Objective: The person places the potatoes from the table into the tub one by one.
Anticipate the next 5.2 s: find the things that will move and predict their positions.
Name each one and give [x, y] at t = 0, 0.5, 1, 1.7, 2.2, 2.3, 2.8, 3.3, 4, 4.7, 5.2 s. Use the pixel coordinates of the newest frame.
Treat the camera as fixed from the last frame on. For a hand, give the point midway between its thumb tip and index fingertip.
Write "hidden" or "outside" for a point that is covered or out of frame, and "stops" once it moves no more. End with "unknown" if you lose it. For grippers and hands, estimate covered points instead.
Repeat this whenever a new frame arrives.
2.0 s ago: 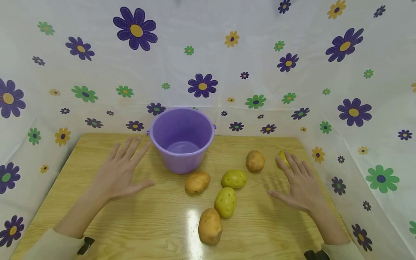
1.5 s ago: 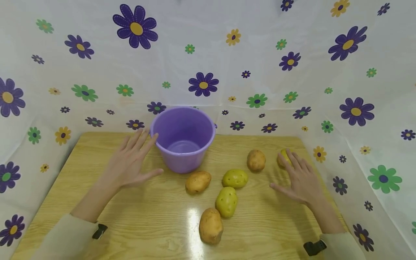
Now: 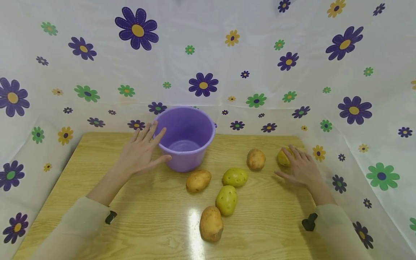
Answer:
yellow-green potato: [285, 157] [285, 157] [285, 157] [285, 158] [284, 159] [284, 159] [284, 159] [284, 159] [284, 158] [278, 153] [269, 150]
right hand: [278, 159] [278, 156] [277, 156] [279, 155] [279, 157] [279, 158] [279, 159] [279, 157] [278, 156] [271, 153] [262, 150]

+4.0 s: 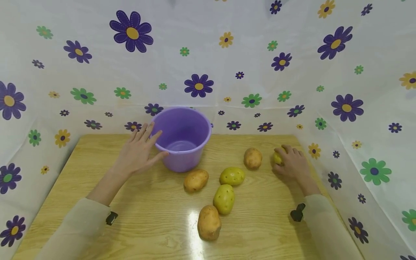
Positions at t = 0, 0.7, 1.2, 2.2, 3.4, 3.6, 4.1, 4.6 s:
yellow-green potato: [280, 157] [274, 152] [265, 149] [239, 143] [213, 130] [208, 130] [197, 129] [192, 130]
right hand: [274, 155] [267, 152] [258, 149] [233, 145] [208, 133] [202, 134] [193, 133] [188, 134]

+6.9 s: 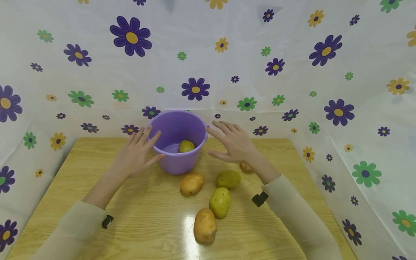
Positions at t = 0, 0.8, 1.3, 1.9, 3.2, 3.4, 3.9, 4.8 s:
brown potato: [247, 165] [247, 165] [247, 165] [247, 165] [246, 163] [246, 163] [246, 161] [239, 156]
right hand: [208, 139] [232, 148] [239, 153] [242, 158] [241, 163] [242, 163] [240, 160] [233, 155]

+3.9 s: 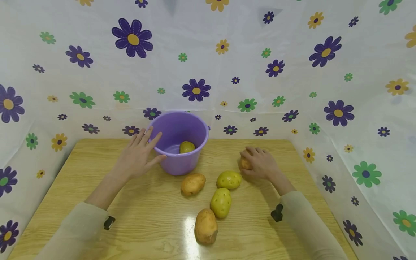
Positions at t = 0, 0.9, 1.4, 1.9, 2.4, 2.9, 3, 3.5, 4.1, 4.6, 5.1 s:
brown potato: [247, 162] [240, 157] [236, 152] [231, 148] [228, 142] [222, 138] [222, 137] [216, 134] [210, 132] [204, 130] [199, 132]
right hand: [241, 160] [234, 156] [229, 152] [223, 147] [220, 141] [215, 137] [213, 136] [207, 133] [200, 131] [193, 130] [188, 131]

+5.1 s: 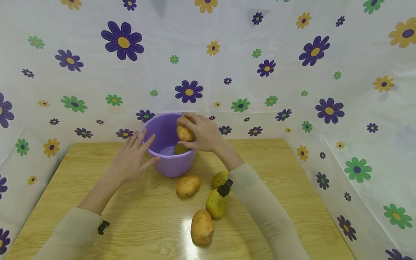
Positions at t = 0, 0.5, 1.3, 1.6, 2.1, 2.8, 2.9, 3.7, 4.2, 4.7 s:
brown potato: [186, 131] [182, 134] [178, 137] [162, 147] stops
right hand: [181, 132] [177, 135] [174, 139] [175, 138] [177, 135] [183, 139] [184, 140] [196, 149] [209, 156] [215, 164]

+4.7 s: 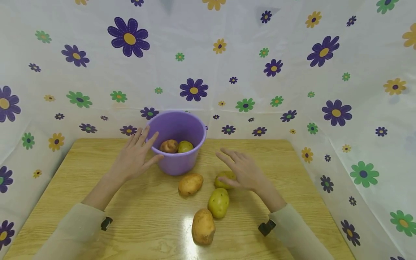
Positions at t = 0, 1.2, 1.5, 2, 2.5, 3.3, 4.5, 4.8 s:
yellow-green potato: [226, 180] [226, 180] [226, 180] [226, 180] [225, 179] [225, 179] [224, 173] [224, 168]
right hand: [218, 164] [220, 174] [220, 174] [220, 173] [220, 174] [222, 176] [222, 172] [222, 168]

